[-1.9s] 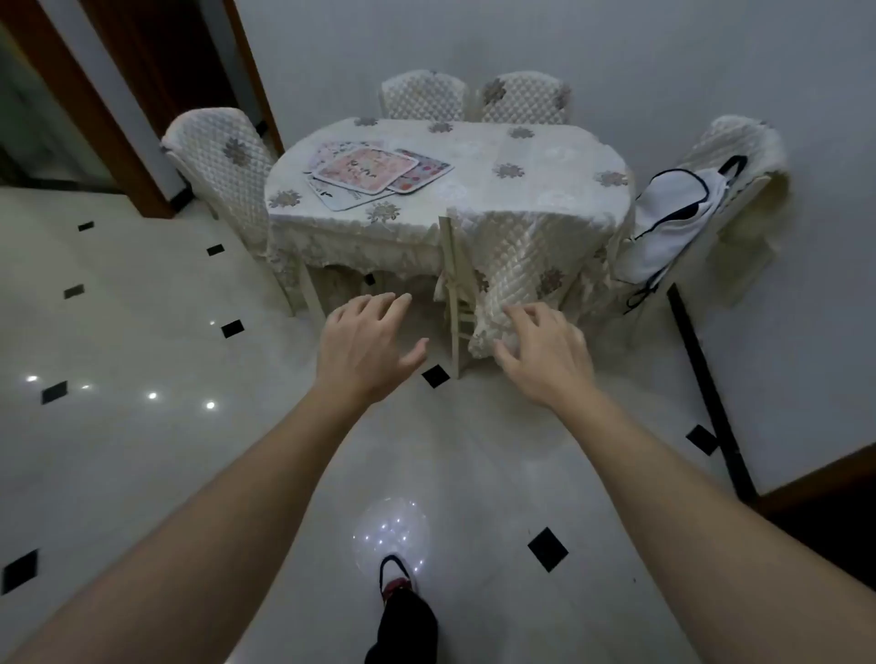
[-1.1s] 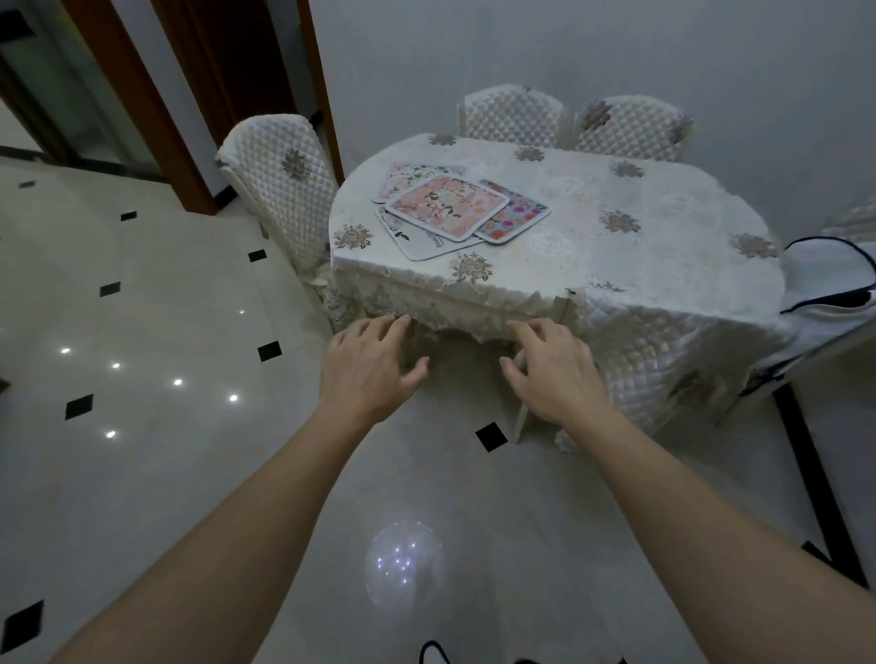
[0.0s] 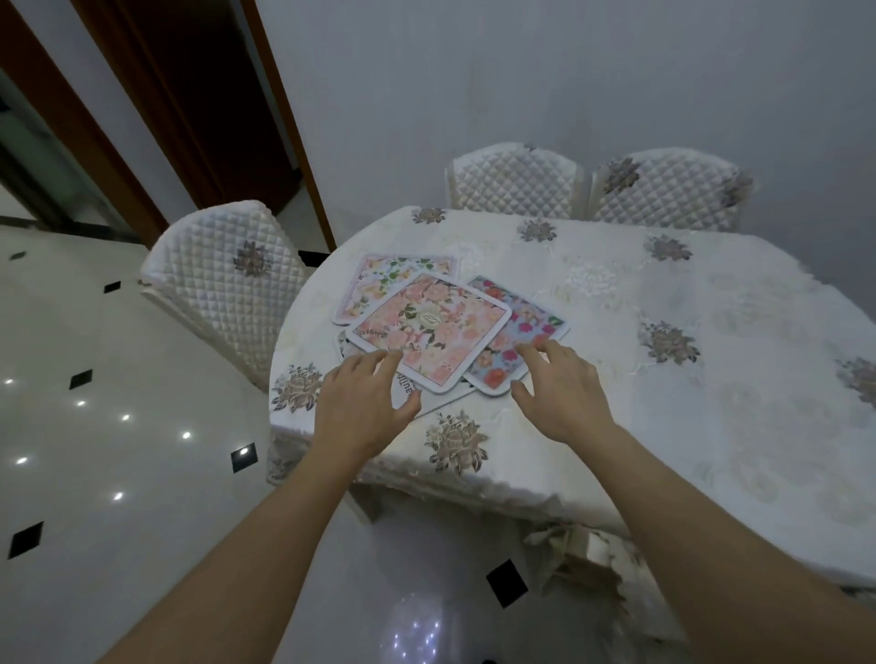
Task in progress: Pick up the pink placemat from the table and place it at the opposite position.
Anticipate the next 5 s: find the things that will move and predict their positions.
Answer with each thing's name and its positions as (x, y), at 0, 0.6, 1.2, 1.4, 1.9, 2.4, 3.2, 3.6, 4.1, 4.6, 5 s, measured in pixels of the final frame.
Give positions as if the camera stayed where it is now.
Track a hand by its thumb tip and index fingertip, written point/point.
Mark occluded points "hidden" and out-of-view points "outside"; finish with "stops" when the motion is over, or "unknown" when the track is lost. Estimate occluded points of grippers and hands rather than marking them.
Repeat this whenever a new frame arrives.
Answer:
pink floral placemat: (430, 326) (430, 326) (430, 326) (430, 326) (430, 324) (430, 321) (525, 319) (645, 434) outside outside outside
left hand: (416, 392)/(394, 355) (400, 303)/(388, 283) (391, 285)/(385, 273) (392, 290)/(387, 284) (399, 311)/(386, 302) (392, 289)/(387, 297) (478, 269)/(477, 280) (604, 335)/(588, 349) outside outside (859, 403)/(828, 419)
right hand: (516, 381)/(522, 349) (477, 315)/(486, 294) (456, 305)/(469, 292) (467, 315)/(483, 306) (478, 338)/(485, 341) (487, 324)/(484, 328) (610, 333)/(605, 350) (787, 531)/(777, 535) outside outside outside

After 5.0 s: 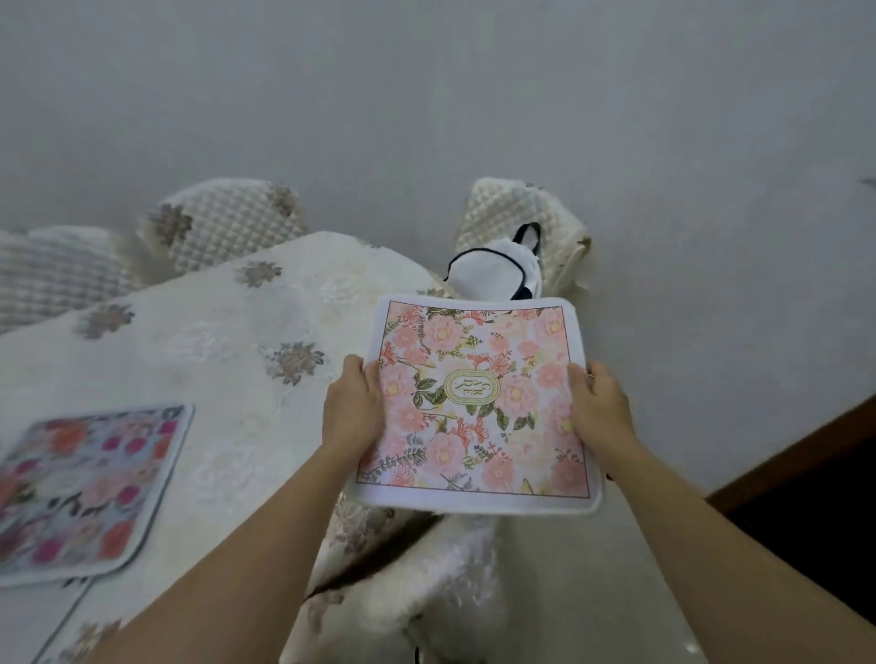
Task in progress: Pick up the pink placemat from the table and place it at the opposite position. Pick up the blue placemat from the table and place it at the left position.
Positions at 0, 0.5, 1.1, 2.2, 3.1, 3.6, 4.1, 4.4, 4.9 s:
pink floral placemat: (474, 396) (376, 385) (355, 423) (335, 434) stops
left hand: (370, 361)/(367, 382) (276, 393)/(280, 414) (270, 443)/(273, 461) (340, 425)/(326, 403) (303, 411)/(269, 403) (136, 589)/(60, 593) outside outside outside
right hand: (574, 366)/(565, 380) (441, 330)/(444, 343) (401, 368)/(409, 378) (342, 415)/(341, 392) (357, 391)/(347, 360) (214, 501)/(181, 460) outside outside outside

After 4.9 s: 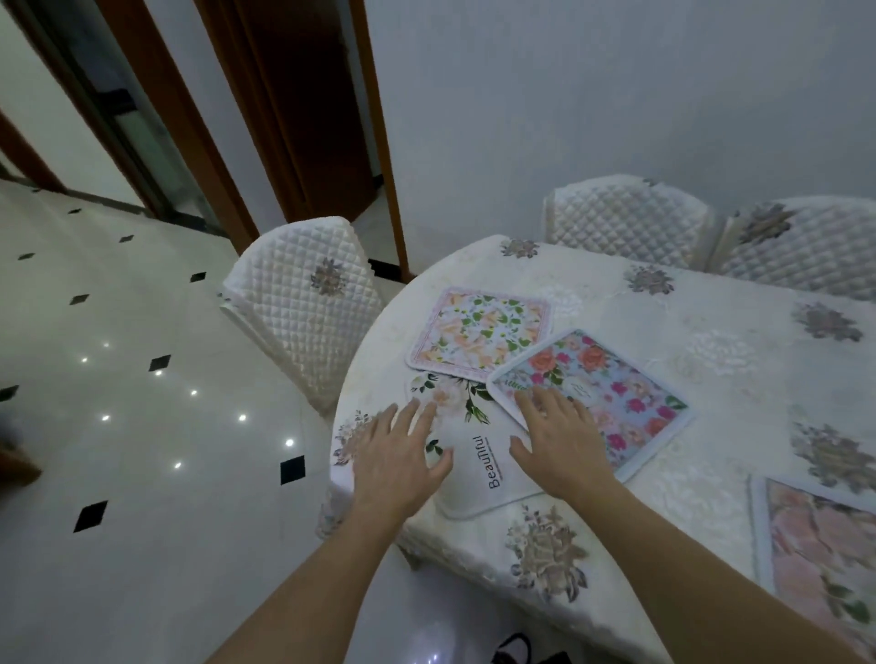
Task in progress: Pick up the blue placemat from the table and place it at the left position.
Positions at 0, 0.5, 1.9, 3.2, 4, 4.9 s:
blue floral placemat: (593, 400) (593, 400) (580, 393) (298, 360) (79, 357) (114, 249)
left hand: (449, 450)/(428, 412) (536, 378)/(522, 348) (546, 351)/(537, 346) (230, 362)/(224, 368) (4, 369)/(1, 375) (64, 246)/(63, 251)
right hand: (512, 440)/(522, 399) (592, 430)/(612, 403) (653, 412)/(646, 422) (356, 312)/(360, 318) (134, 307)/(145, 312) (157, 220)/(165, 228)

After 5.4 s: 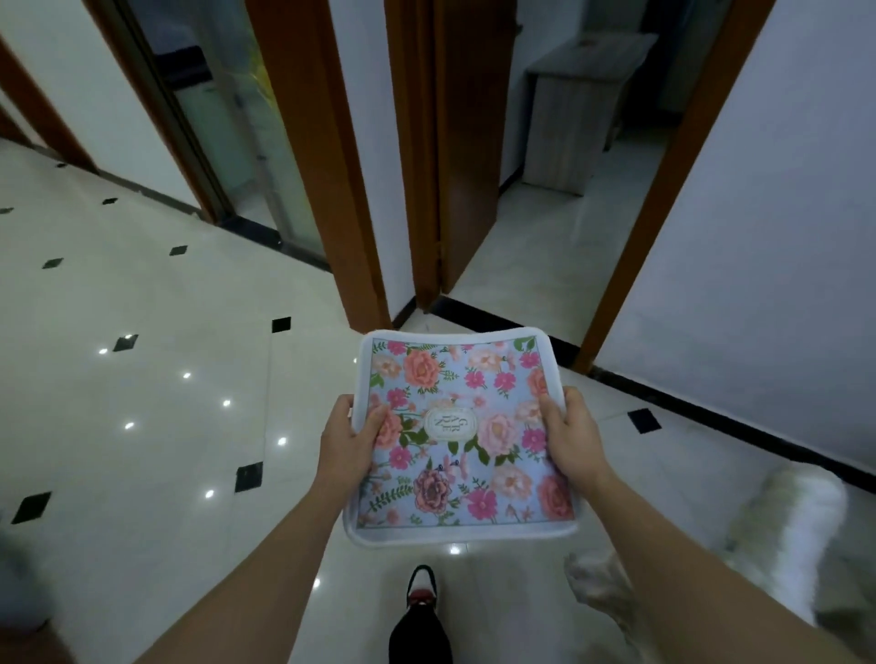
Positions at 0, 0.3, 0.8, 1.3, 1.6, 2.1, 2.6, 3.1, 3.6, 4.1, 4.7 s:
blue floral placemat: (457, 431) (480, 355) (574, 313) (729, 285) (805, 284) outside outside outside outside outside outside
left hand: (383, 407)/(373, 412) (420, 313)/(415, 317) (530, 265)/(523, 266) (698, 227)/(694, 227) (778, 222)/(772, 224) outside outside outside outside outside outside
right hand: (545, 396)/(545, 404) (561, 330)/(564, 338) (659, 304)/(660, 311) (830, 289)/(827, 303) outside outside outside outside outside outside outside

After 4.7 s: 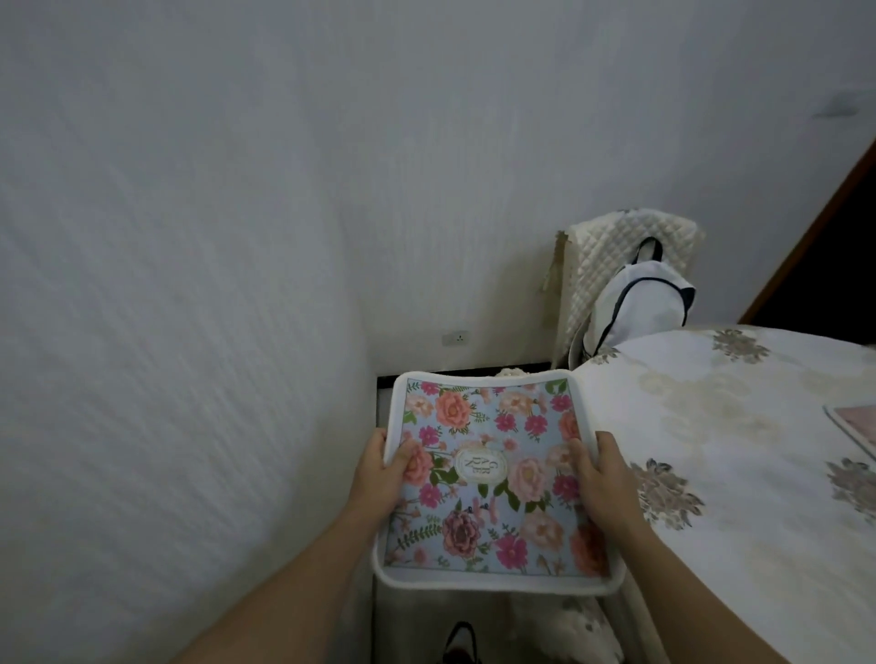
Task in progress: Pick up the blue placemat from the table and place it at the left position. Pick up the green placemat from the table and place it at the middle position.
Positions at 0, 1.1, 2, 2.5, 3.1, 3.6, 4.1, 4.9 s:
blue floral placemat: (490, 474) (672, 416) (692, 510) stops
left hand: (415, 441)/(410, 446) (639, 339)/(637, 338) (685, 426)/(669, 421) (683, 429)/(664, 418) (689, 470)/(718, 450) (703, 466)/(728, 443) (783, 498)/(826, 481) outside
right hand: (573, 441)/(577, 452) (771, 429)/(766, 444) (774, 554)/(773, 577) (768, 554)/(771, 585) (706, 495)/(757, 508) (743, 515)/(799, 533) (851, 559)/outside outside

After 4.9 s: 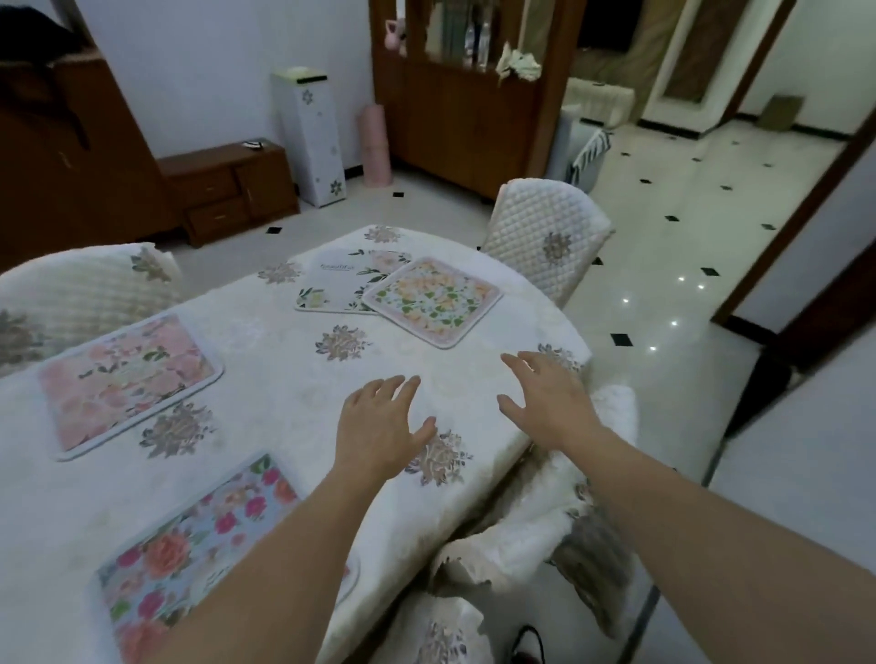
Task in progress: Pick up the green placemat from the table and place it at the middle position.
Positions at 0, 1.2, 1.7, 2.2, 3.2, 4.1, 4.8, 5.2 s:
green leaf-patterned placemat: (433, 300) (433, 300) (431, 307) (434, 309) (445, 361) (444, 393) stops
left hand: (430, 416)/(414, 376) (449, 315)/(417, 317) (425, 313)/(394, 318) (409, 309)/(400, 313) (399, 362)/(395, 379) (396, 408)/(392, 424) (440, 389)/(420, 376) (431, 404)/(400, 391)
right hand: (501, 393)/(506, 353) (492, 288)/(485, 271) (469, 277)/(467, 266) (457, 278)/(465, 273) (479, 309)/(485, 316) (473, 345)/(483, 348) (437, 385)/(424, 368) (460, 370)/(450, 349)

